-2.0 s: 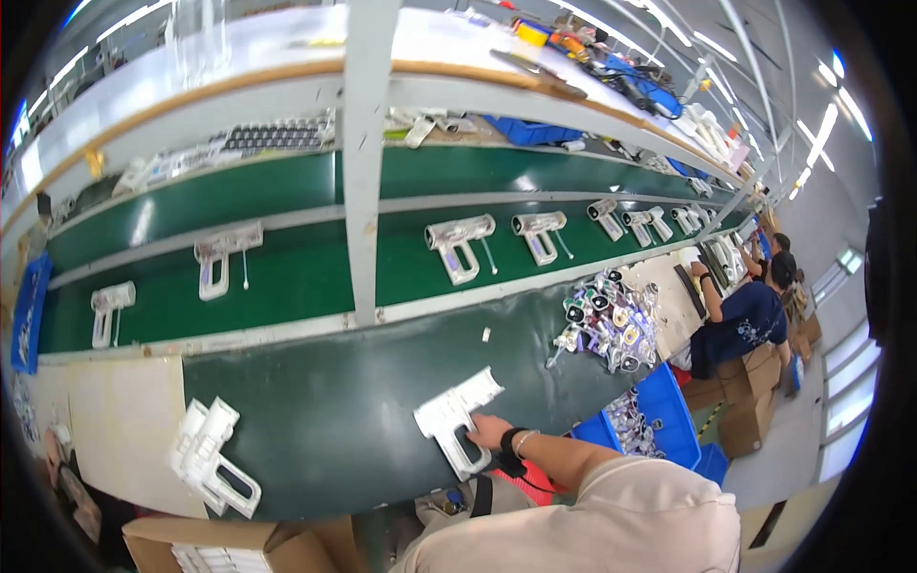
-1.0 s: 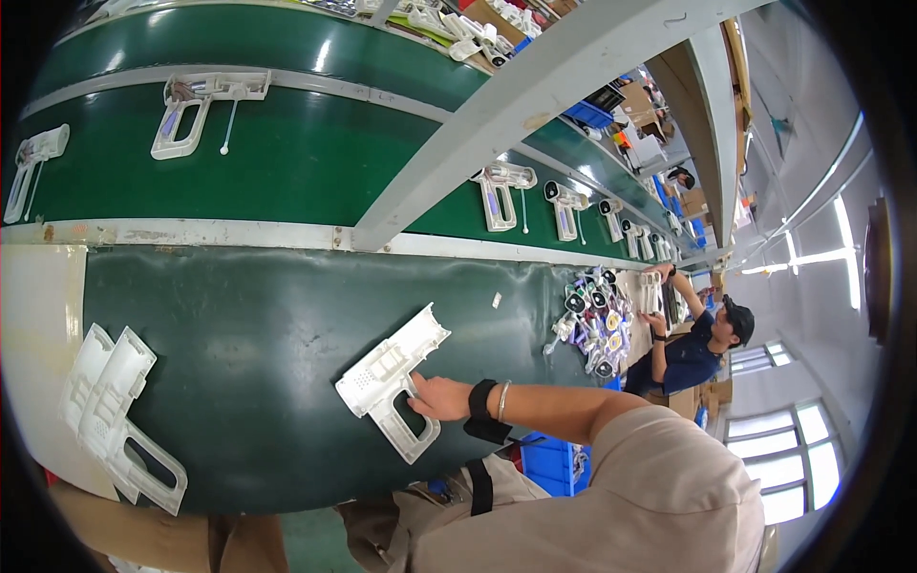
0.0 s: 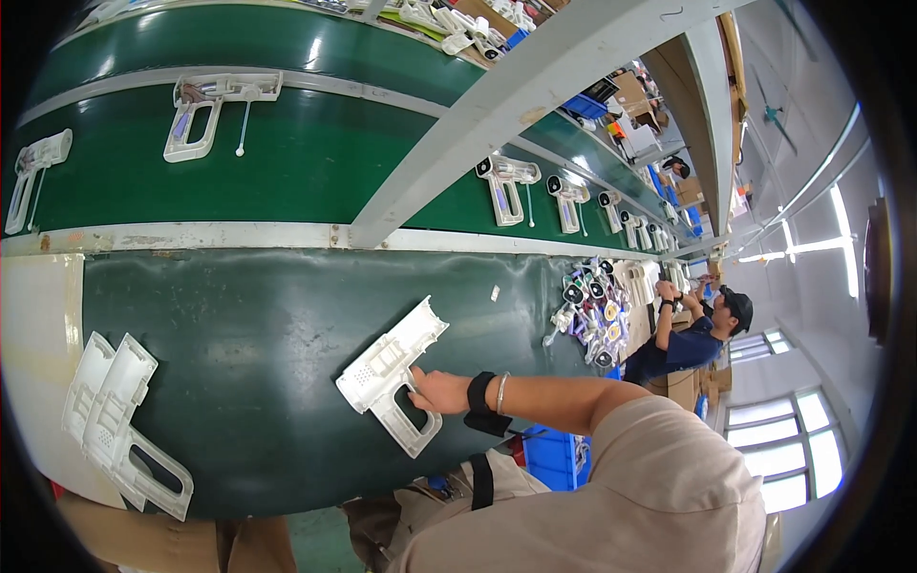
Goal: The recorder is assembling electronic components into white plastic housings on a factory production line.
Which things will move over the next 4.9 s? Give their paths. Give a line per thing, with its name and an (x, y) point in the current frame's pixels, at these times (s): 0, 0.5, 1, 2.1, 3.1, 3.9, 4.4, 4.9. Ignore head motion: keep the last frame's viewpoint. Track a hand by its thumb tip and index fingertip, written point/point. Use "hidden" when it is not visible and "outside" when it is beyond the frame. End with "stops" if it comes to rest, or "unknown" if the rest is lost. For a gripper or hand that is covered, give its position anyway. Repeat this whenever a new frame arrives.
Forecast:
white plastic housing half: (390, 367) (385, 359) (361, 384) (440, 449) (405, 414) (313, 418) (153, 408) (93, 412)
white plastic housing half: (123, 407) (123, 407) (123, 407) (123, 407) (123, 407) (123, 407) (123, 407) (107, 420)
left hand: outside outside outside outside (157, 459)/(132, 451) outside outside outside
right hand: (410, 397)/(419, 380) (405, 386)/(415, 369) (387, 392)/(395, 377) (466, 446)/(465, 431) (427, 421)/(427, 404) (344, 423)/(358, 406) (176, 416)/(187, 405) (129, 438)/(129, 414)

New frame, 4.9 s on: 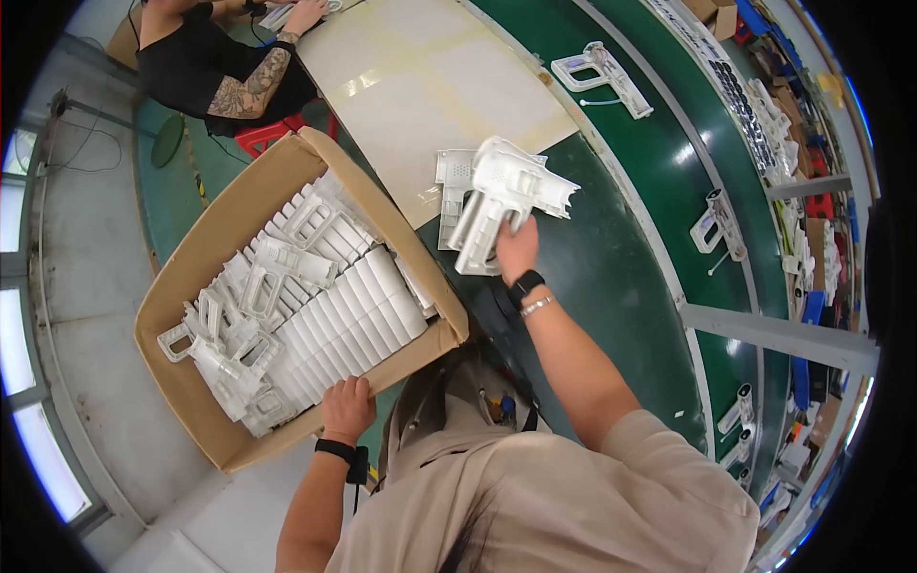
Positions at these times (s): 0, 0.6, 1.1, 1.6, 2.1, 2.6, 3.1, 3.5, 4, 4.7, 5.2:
white plastic housing half: (513, 189) (474, 176) (479, 162) (430, 61) (418, 59) stops
white plastic housing half: (494, 198) (477, 189) (481, 175) (439, 71) (422, 73) (422, 73) (422, 73) (422, 73) (422, 73) hidden hidden
white plastic housing half: (454, 176) (469, 195) (476, 180) (438, 79) (425, 82) (425, 82) (425, 82) (425, 82) (425, 82) hidden hidden
white plastic housing half: (288, 268) (288, 268) (288, 268) (288, 268) (288, 268) (288, 268) (276, 267) (255, 264) (388, 188) (464, 78) (448, 83)
white plastic housing half: (330, 209) (330, 209) (330, 209) (330, 209) (330, 209) (330, 209) (349, 196) (281, 263) (397, 213) (465, 94) (455, 108)
left hand: (370, 397)/(365, 390) (368, 391)/(360, 384) (372, 390)/(364, 385) (376, 400)/(371, 389) (392, 408)/(387, 391) (266, 306)/(255, 300) (253, 295)/(246, 279) (256, 318)/(247, 303) (351, 272)/(373, 257) (451, 115)/(421, 101) (428, 144)/(398, 118)
right hand: (501, 223)/(517, 218) (486, 216)/(497, 201) (480, 196)/(485, 196) (444, 82)/(460, 85) (428, 140)/(428, 132) (290, 262)/(297, 255) (333, 217)/(340, 230) (300, 293)/(308, 287) (411, 263)/(409, 243) (537, 297)/(535, 298) (498, 298)/(500, 294)

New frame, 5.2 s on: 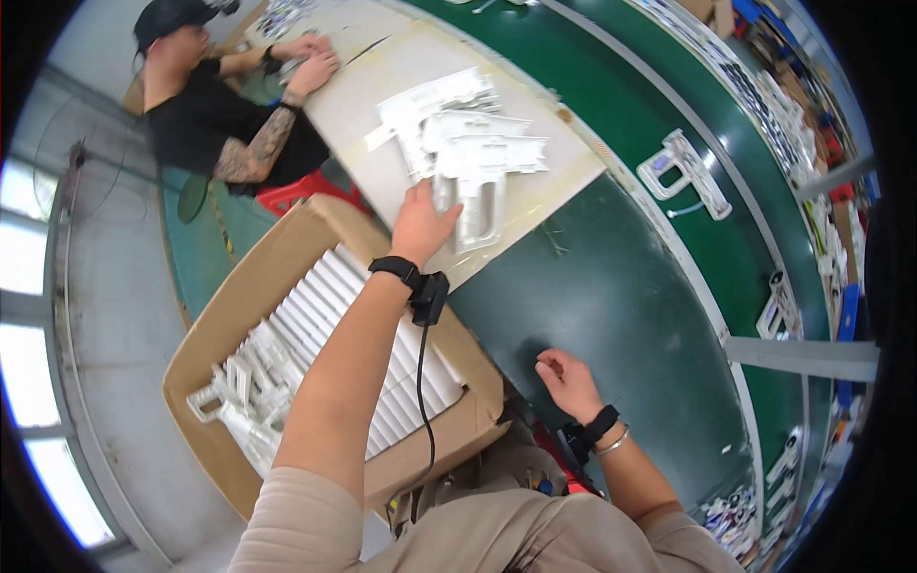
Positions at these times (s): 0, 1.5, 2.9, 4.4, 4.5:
bunch of white plastic housing halves: hidden (226, 396) (321, 376) (549, 259) (547, 247)
left hand: (455, 206)/(420, 178) (235, 429)/(243, 426) (260, 424)/(273, 421) (507, 322)/(487, 241) (522, 285)/(505, 222)
right hand: (540, 366)/(541, 360) (229, 362)/(231, 361) (334, 343)/(335, 342) (514, 272)/(505, 245) (520, 258)/(516, 233)

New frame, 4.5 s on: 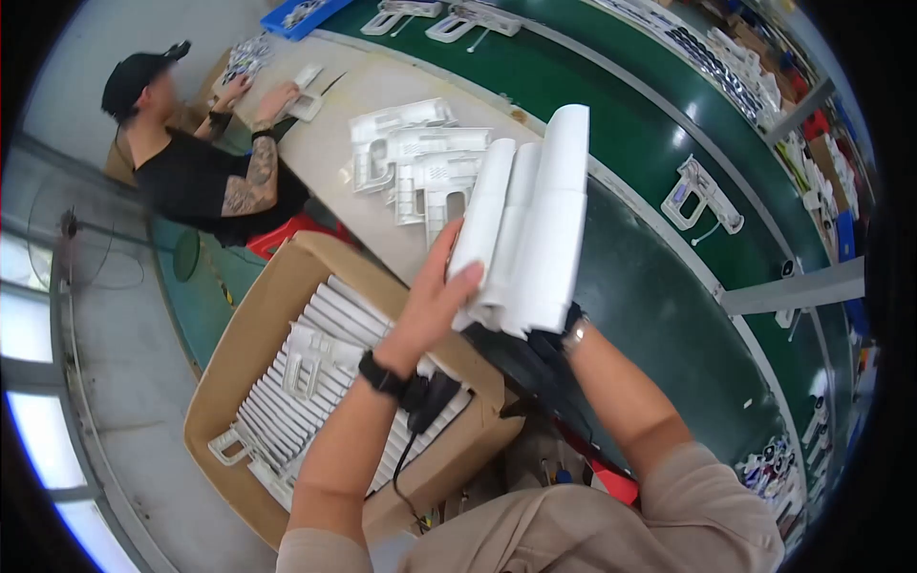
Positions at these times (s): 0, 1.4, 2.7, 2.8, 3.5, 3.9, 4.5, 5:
bunch of white plastic housing halves: (504, 233) (474, 180) (466, 211) stops
white plastic housing half: (552, 226) (507, 204) (546, 246) (547, 246) (529, 286) (529, 286) (529, 286) (514, 234)
white plastic housing half: (321, 354) (321, 354) (321, 354) (321, 354) (323, 341) (386, 377) (532, 294) (529, 254)
left hand: (483, 268)/(465, 220) (423, 177)/(434, 189) (312, 434)/(306, 426) (310, 439)/(305, 432) (330, 378)/(292, 356) (391, 444)/(303, 421) (421, 379)/(416, 374) (436, 360)/(435, 351)
right hand: (490, 253)/(484, 232) (492, 248)/(498, 246) (537, 273)/(560, 262) (542, 274)/(563, 256) (329, 473)/(321, 463) (406, 469)/(401, 424) (542, 324)/(552, 304) (528, 280)/(533, 256)

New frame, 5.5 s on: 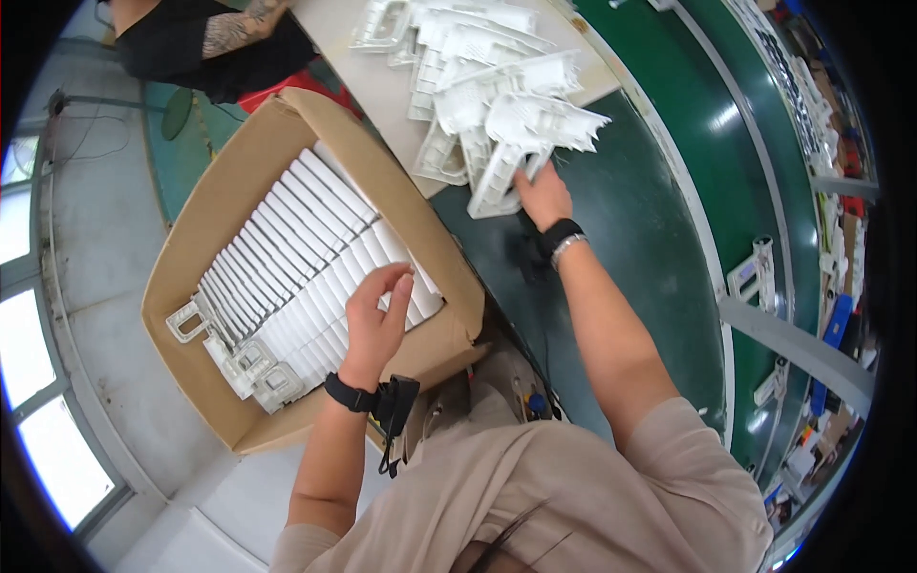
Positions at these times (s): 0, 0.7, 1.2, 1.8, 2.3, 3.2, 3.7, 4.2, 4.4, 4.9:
white plastic housing half: (523, 126) (567, 136) hidden hidden hidden (515, 219) (515, 219) (515, 219) (515, 219) (514, 195)
white plastic housing half: (537, 138) (580, 150) hidden hidden hidden (595, 235) stops
pair of white plastic housing halves: (258, 372) (258, 372) (258, 372) (267, 366) (262, 384) (302, 335) (614, 239) (589, 239) stops
white plastic housing half: (193, 321) (193, 321) (193, 321) (193, 321) (193, 321) (217, 319) (176, 290) (594, 239) (634, 255) (601, 267)
left hand: (407, 281)/(406, 269) (336, 360)/(333, 350) (227, 392)/(228, 387) (257, 365)/(243, 368) (234, 400)/(232, 392) (206, 329)/(200, 327) (159, 367)/(168, 353) (550, 335)/(549, 318) (576, 357)/(570, 335) (483, 230)/(450, 221)
right hand: (515, 171)/(536, 164) (566, 191)/(577, 170) (370, 306)/(375, 273) (270, 350)/(263, 340) (296, 377)/(293, 370) (343, 383)/(326, 354) (622, 288)/(628, 279) (613, 333)/(621, 298) (633, 323)/(650, 288) (608, 304)/(619, 285)

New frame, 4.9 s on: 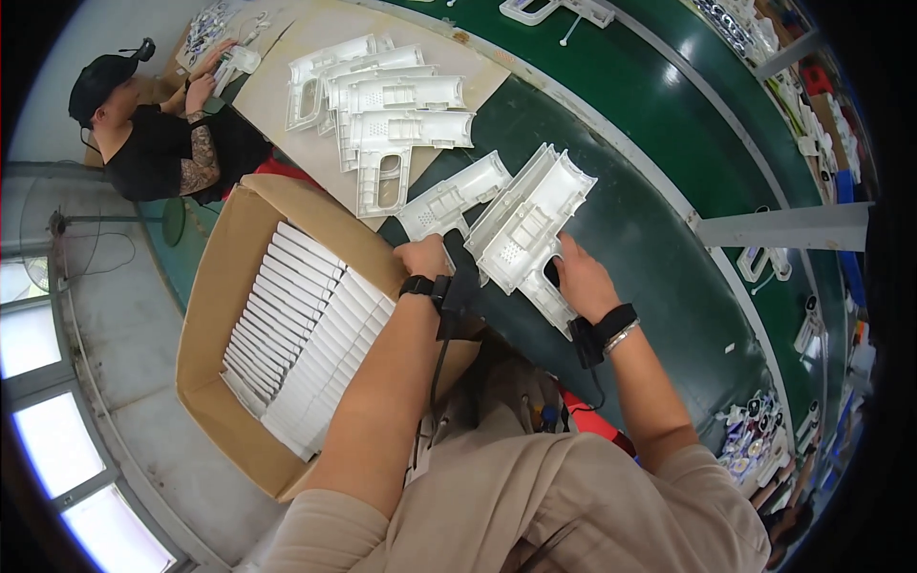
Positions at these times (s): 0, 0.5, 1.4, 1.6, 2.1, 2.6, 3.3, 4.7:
white plastic housing half: (449, 203) (465, 176) (525, 208) (530, 202) (461, 144) (404, 117) hidden hidden
white plastic housing half: (507, 208) (507, 208) (536, 218) (540, 212) (473, 161) (421, 133) (413, 136) (413, 136)
pair of white plastic housing halves: (521, 219) (521, 219) (545, 229) (552, 223) (490, 187) (433, 154) (419, 162) (419, 162)
white plastic housing half: (534, 233) (548, 222) (557, 244) (561, 236) (500, 212) (440, 177) (429, 185) (429, 185)
white plastic housing half: (393, 285) (393, 285) (393, 285) (393, 285) (393, 285) (393, 285) (393, 285) (484, 179)
left hand: (430, 243)/(403, 245) (435, 263)/(425, 227) (449, 238)/(466, 242) (465, 201)/(488, 219) (452, 143)/(422, 139) (320, 292)/(293, 274) (293, 354)/(292, 348) (368, 367)/(366, 358)
right hand: (553, 264)/(559, 243) (563, 261)/(568, 238) (578, 277)/(583, 253) (573, 269)/(577, 247) (487, 237)/(484, 222) (434, 207)/(437, 207) (468, 207)/(474, 201) (442, 228)/(441, 235)

